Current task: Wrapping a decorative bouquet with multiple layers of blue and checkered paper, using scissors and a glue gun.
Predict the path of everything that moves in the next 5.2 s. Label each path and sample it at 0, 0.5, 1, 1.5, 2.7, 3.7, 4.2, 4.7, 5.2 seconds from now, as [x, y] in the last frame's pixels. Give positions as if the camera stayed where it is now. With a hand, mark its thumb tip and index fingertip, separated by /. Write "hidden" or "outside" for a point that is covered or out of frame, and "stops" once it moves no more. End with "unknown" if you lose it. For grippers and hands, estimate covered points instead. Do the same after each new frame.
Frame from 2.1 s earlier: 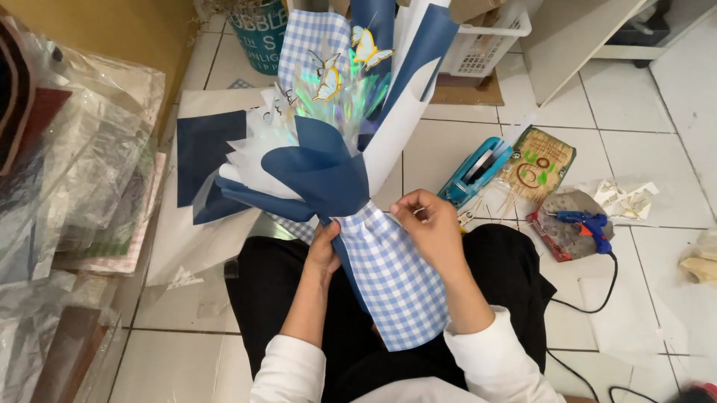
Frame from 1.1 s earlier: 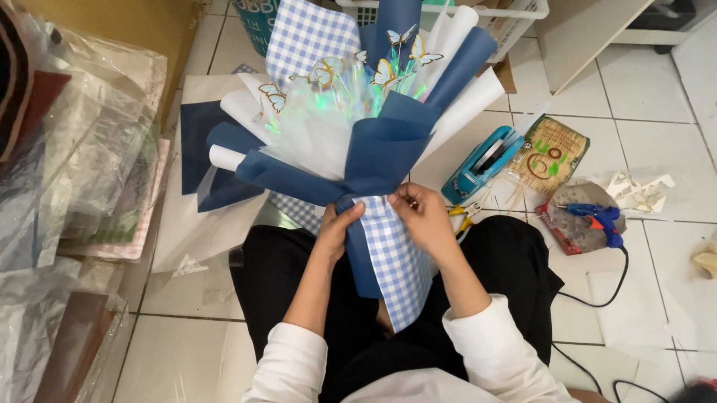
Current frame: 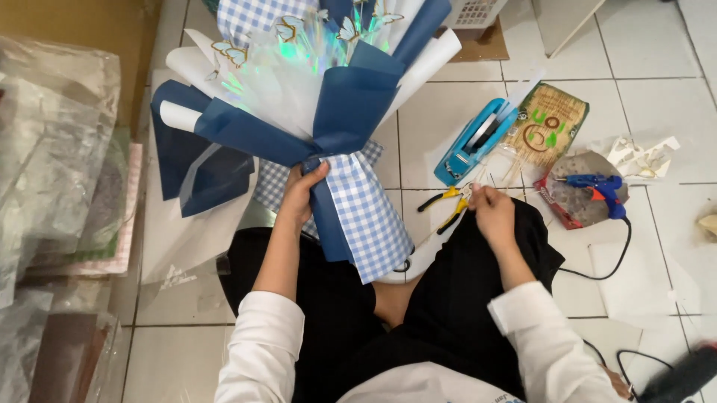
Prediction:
blue and white butterfly bouquet: [319, 118] [364, 118] [386, 122] [385, 117] [381, 144] [378, 152] [377, 141] [401, 138] [401, 130]
left hand: [329, 160]/[317, 163] [383, 155]/[372, 156] [409, 171]/[396, 157] [407, 153]/[393, 150] [377, 178]/[371, 184] [369, 207]/[383, 195] [378, 194]/[365, 176] [346, 190]/[357, 177] [353, 189]/[338, 175]
right hand: [477, 188]/[470, 203] [455, 146]/[454, 150] [416, 153]/[412, 161] [408, 171]/[409, 185] [462, 147]/[458, 151] [309, 158]/[325, 117] [390, 205]/[402, 171] [439, 195]/[437, 163] [405, 199]/[423, 169]

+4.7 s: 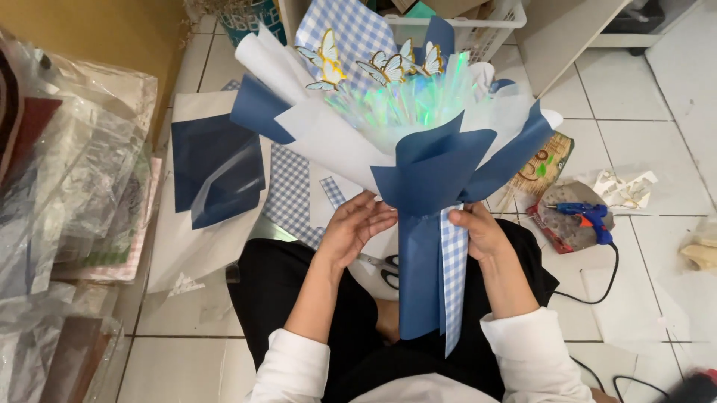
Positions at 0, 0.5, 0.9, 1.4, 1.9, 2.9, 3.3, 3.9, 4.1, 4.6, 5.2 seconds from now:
blue and white butterfly bouquet: [417, 166] [419, 157] [422, 145] [355, 147] [361, 138] [393, 131] [421, 131] [460, 129] [455, 124] [423, 128] [404, 142]
blue hot glue gun: [587, 215] [587, 215] [587, 215] [587, 215] [587, 215] [570, 218] [524, 219] [448, 214] [454, 218] [451, 223] [490, 219]
left hand: [370, 205]/[380, 194] [376, 204]/[363, 191] [389, 220]/[349, 189] [358, 183]/[349, 175] [362, 185]/[358, 169] [388, 189]/[371, 161] [420, 206]/[392, 182] [427, 217]/[406, 183] [425, 217]/[402, 184] [427, 218]/[396, 190] [418, 213]/[394, 194]
right hand: [451, 217]/[447, 189] [421, 217]/[436, 192] [409, 200]/[425, 192] [425, 236]/[422, 210] [568, 238]/[563, 235] [573, 232]/[575, 233] [508, 225]/[518, 249] [442, 221]/[460, 225] [446, 227]/[464, 231] [443, 233]/[459, 235] [480, 222]/[489, 232]

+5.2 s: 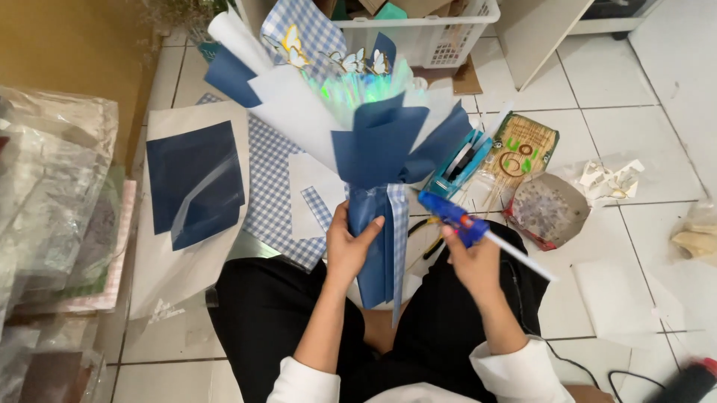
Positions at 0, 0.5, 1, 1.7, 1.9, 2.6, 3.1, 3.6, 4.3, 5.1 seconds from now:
blue and white butterfly bouquet: [364, 146] [361, 148] [376, 154] [415, 144] [405, 153] [388, 136] [383, 139] [381, 146] [372, 153] [408, 160]
blue hot glue gun: [457, 219] [531, 197] [553, 218] stops
blue checkered paper sheet with white back: [315, 195] [315, 195] [315, 195] [310, 193] [314, 194] [326, 199] [340, 220] [348, 246] [340, 256] [395, 287]
left hand: [383, 219]/[360, 200] [359, 209]/[355, 194] [371, 213]/[370, 202] [293, 182]/[268, 180] [294, 179]/[288, 181] [343, 205]/[348, 177] [368, 219]/[375, 186] [379, 228]/[380, 192] [381, 234]/[383, 199] [369, 225]/[367, 227]
right hand: [448, 223]/[457, 233] [532, 203]/[532, 217] [448, 208]/[452, 202] [426, 211]/[430, 205] [413, 211]/[418, 205] [389, 204]/[398, 195] [383, 209]/[395, 198] [392, 218]/[400, 198] [390, 224]/[395, 203] [431, 226]/[420, 197]

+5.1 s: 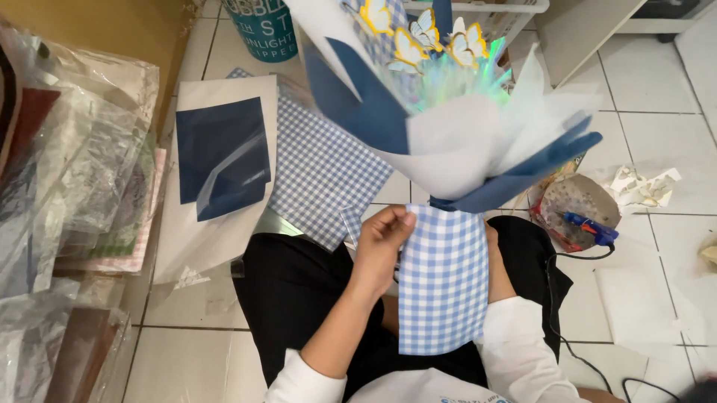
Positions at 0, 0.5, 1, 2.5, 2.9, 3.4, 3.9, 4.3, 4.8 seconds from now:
blue and white butterfly bouquet: [448, 157] [476, 159] [417, 146] [429, 150] [417, 156] [408, 154] [410, 154] [409, 155] [402, 155]
blue checkered paper sheet with white back: [440, 280] [443, 283] [404, 261] [406, 273] [404, 274] [396, 266] [390, 266] [391, 267] [381, 260]
left hand: [417, 216]/[414, 217] [430, 218]/[420, 218] [392, 207]/[387, 192] [396, 212]/[392, 192] [389, 204]/[386, 197] [371, 199]/[371, 192] [372, 198]/[369, 188] [375, 200]/[375, 193] [371, 202]/[362, 181]
right hand: [464, 226]/[455, 196] [461, 231]/[450, 201] [439, 228]/[436, 196] [437, 205]/[451, 174] [432, 213]/[451, 178] [414, 215]/[444, 178] [417, 207]/[439, 179] [410, 211]/[432, 179] [404, 214]/[425, 178]

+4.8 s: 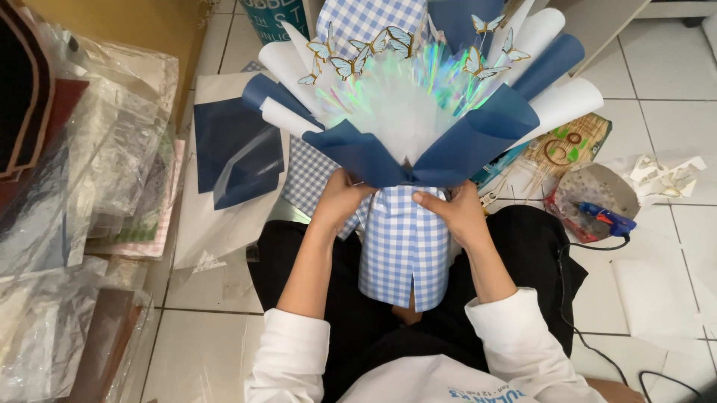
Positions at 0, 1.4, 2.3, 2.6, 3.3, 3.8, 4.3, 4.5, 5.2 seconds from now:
blue and white butterfly bouquet: [409, 143] [409, 136] [410, 135] [399, 132] [404, 121] [405, 121] [404, 129] [404, 122] [409, 121]
blue checkered paper sheet with white back: [390, 246] [383, 241] [390, 240] [394, 232] [403, 214] [397, 219] [390, 231] [385, 229] [396, 231]
left hand: [379, 190]/[371, 170] [373, 176]/[374, 163] [398, 188]/[389, 171] [398, 177]/[380, 164] [392, 159]/[388, 158] [386, 161]/[385, 155] [371, 165]/[371, 162] [376, 161]/[375, 156] [370, 161]/[373, 154]
right hand: [411, 201]/[433, 165] [418, 195]/[433, 162] [418, 189]/[431, 165] [409, 176]/[421, 159] [428, 161]/[429, 154] [429, 168]/[429, 153] [416, 179]/[423, 158] [421, 173]/[426, 157] [418, 166]/[427, 160]

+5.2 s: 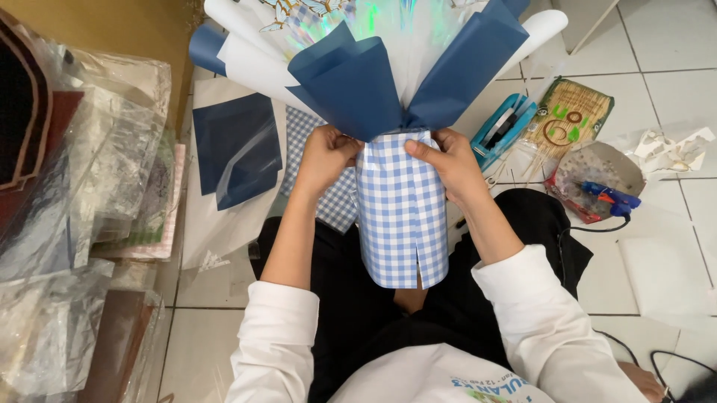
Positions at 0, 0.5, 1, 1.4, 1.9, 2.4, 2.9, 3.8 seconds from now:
blue and white butterfly bouquet: [394, 101] [391, 96] [386, 100] [384, 99] [398, 97] [406, 109] [397, 118] [410, 114]
blue checkered paper sheet with white back: [389, 213] [382, 212] [386, 219] [386, 218] [381, 207] [393, 202] [411, 199] [426, 193]
left hand: [358, 145]/[362, 137] [357, 134]/[360, 133] [362, 157]/[373, 154] [360, 158]/[371, 155] [361, 141]/[365, 138] [407, 144]/[387, 137] [410, 146]/[386, 146] [428, 145]/[402, 143]
right hand: [405, 145]/[415, 140] [409, 141]/[418, 140] [410, 145]/[417, 141] [411, 145]/[418, 140] [408, 142]/[421, 139] [426, 142]/[434, 143] [493, 154]/[496, 155] [432, 145]/[433, 159]

